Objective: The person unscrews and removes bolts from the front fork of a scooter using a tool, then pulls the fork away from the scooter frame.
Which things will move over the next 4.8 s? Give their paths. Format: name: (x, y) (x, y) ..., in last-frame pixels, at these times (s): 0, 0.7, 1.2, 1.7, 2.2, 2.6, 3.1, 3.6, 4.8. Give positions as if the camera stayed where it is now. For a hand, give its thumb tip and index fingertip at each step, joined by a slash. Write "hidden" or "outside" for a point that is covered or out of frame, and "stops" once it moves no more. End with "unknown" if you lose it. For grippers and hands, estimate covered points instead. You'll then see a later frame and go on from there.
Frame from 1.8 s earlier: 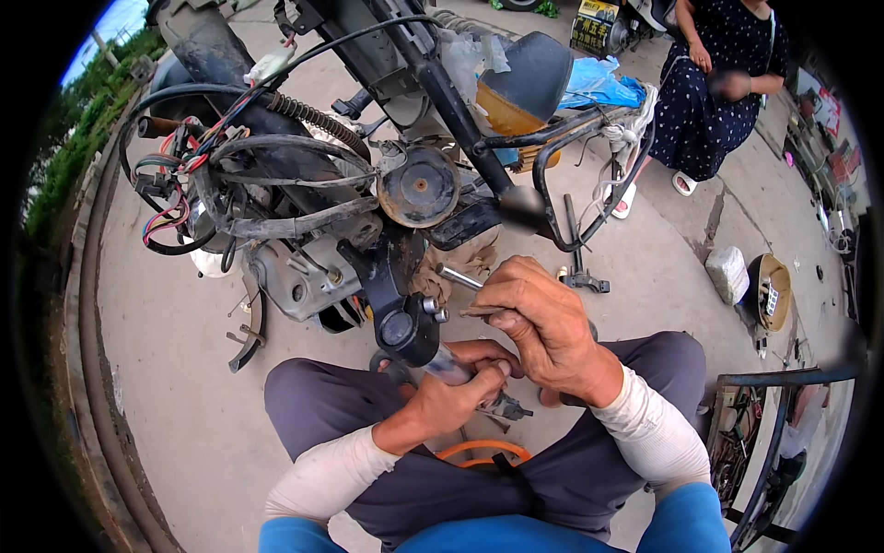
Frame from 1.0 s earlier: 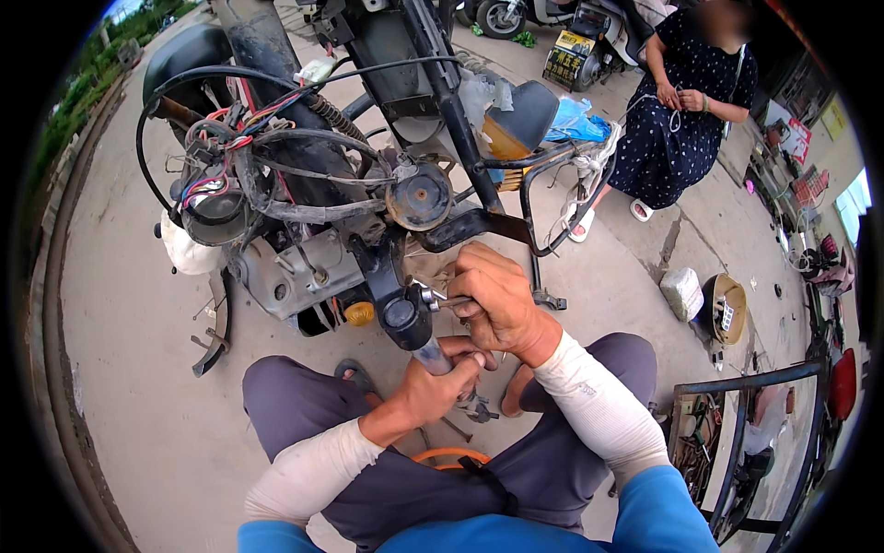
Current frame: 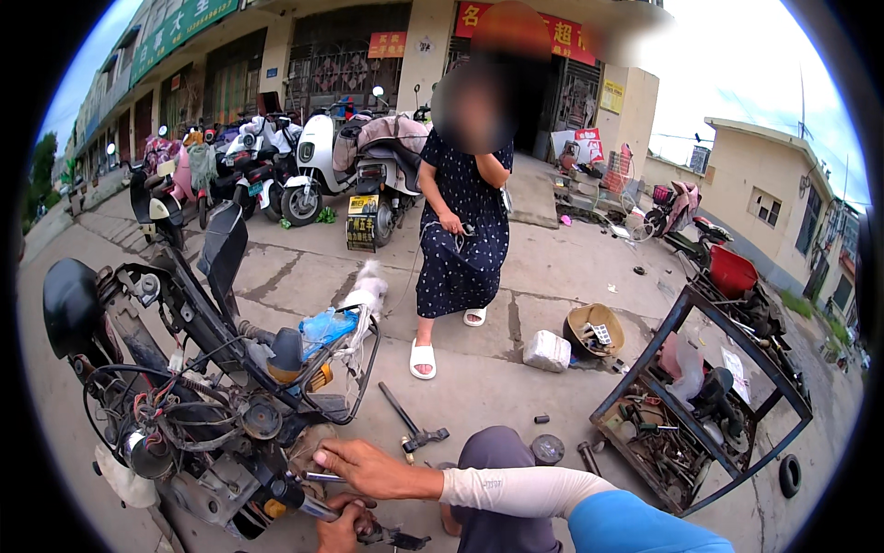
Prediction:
metal hex key: (312, 462) (323, 474) (319, 477) (323, 472) (327, 458) (327, 466) (325, 468) (323, 472) (334, 460)
chrome front fork leg: (323, 512) (342, 526) (347, 523) (348, 518) (353, 499) (349, 509) (350, 516) (351, 517) (349, 507)
left hand: (353, 502)/(363, 505) (371, 511)/(380, 514) (374, 508)/(385, 509) (375, 502)/(388, 505) (381, 491)/(388, 491) (376, 499)/(383, 501) (376, 503)/(388, 505) (376, 504)/(390, 507) (378, 497)/(388, 499)
right hand: (318, 454)/(324, 460) (335, 478)/(324, 468) (331, 480)/(315, 468) (319, 476)/(318, 464) (334, 447)/(341, 471) (331, 468)/(330, 472) (329, 468)/(323, 465) (333, 479)/(314, 464) (338, 460)/(334, 458)

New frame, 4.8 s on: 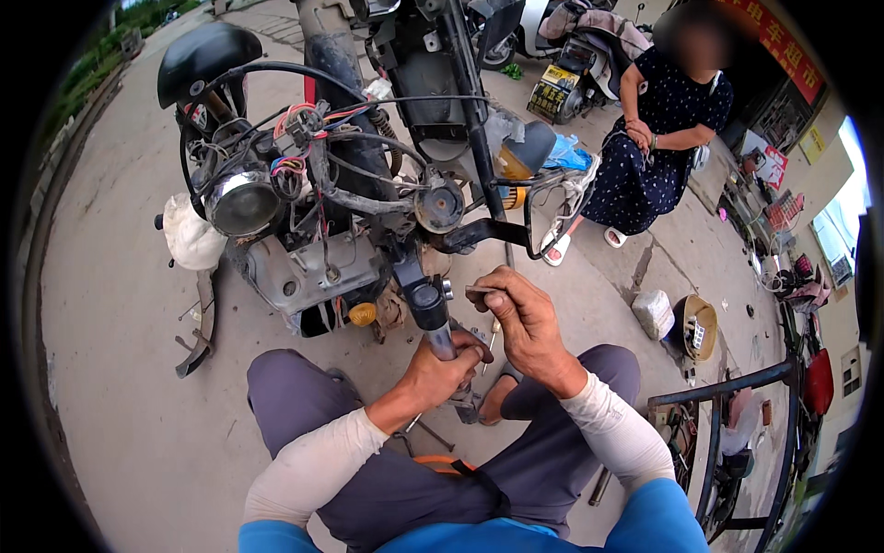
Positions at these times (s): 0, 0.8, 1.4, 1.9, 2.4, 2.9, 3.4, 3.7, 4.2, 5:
metal hex key: (482, 290) (455, 299) (460, 293) (484, 282) (458, 284) (456, 289) (458, 290) (457, 289) (463, 287) (467, 281)
right hand: (490, 293)/(479, 288) (462, 300)/(456, 283) (466, 288)/(465, 309) (495, 283)/(479, 292) (462, 287)/(456, 279) (460, 297)/(452, 275) (461, 289)/(458, 278) (466, 284)/(459, 278) (469, 282)/(460, 278) (478, 274)/(470, 304)

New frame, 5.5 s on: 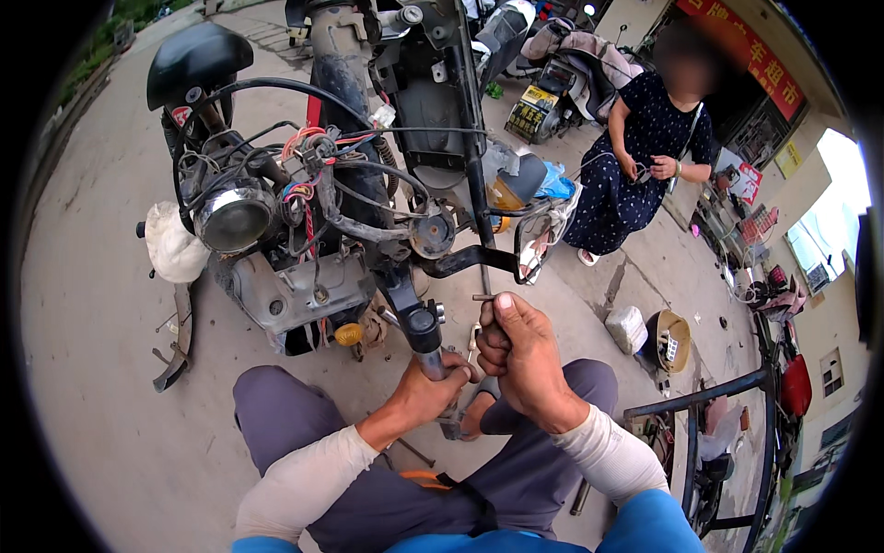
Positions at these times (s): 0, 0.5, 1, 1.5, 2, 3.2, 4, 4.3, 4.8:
metal hex key: (485, 297) (451, 322) (448, 325) (440, 322) (403, 318) hidden hidden hidden hidden
chrome front fork leg: (434, 368) (420, 376) (422, 383) (420, 384) (372, 376) hidden hidden hidden hidden
left hand: (468, 370)/(474, 378) (458, 376)/(463, 383) (461, 381)/(467, 386) (458, 382)/(463, 389) (419, 379)/(416, 397) (365, 389)/(364, 368) (373, 385)/(376, 369) (357, 377)/(372, 372) (383, 385)/(383, 363)
right hand: (501, 297)/(484, 324) (463, 322)/(446, 328) (447, 331)/(444, 321) (444, 327)/(436, 316) (418, 328)/(415, 322) (438, 361)/(416, 326) (403, 337)/(418, 334) (388, 340)/(401, 341) (407, 336)/(416, 336)

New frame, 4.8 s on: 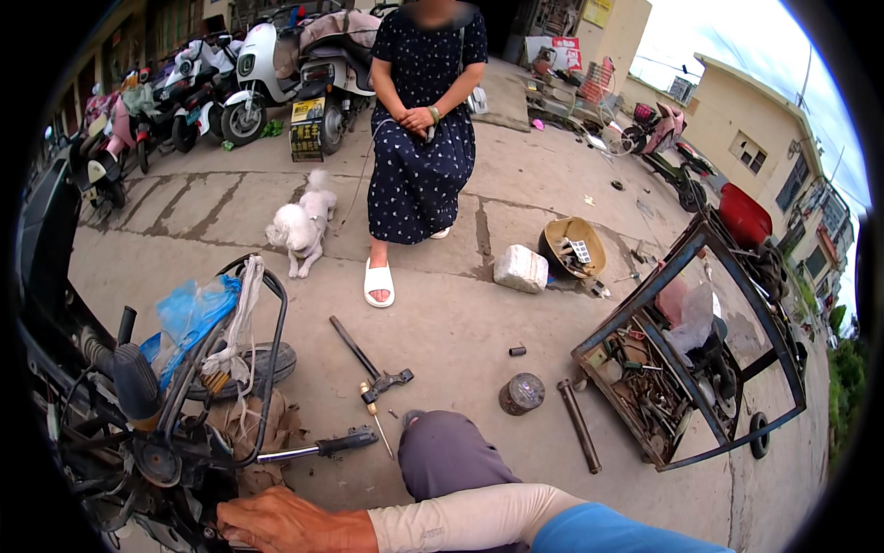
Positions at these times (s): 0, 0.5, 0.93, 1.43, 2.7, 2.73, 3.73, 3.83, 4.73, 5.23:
left hand: (292, 543)/(284, 516) (293, 544)/(282, 517) (292, 546)/(276, 519) (290, 545)/(271, 516) (294, 549)/(263, 517) (294, 549)/(263, 517) (304, 540)/(292, 522) (305, 539)/(296, 523) (297, 530)/(303, 528) (297, 536)/(301, 535)
right hand: (232, 546)/(245, 532) (240, 550)/(248, 534) (228, 546)/(244, 535) (220, 543)/(226, 521) outside/(219, 522) outside/(220, 521) (229, 546)/(242, 535) stops

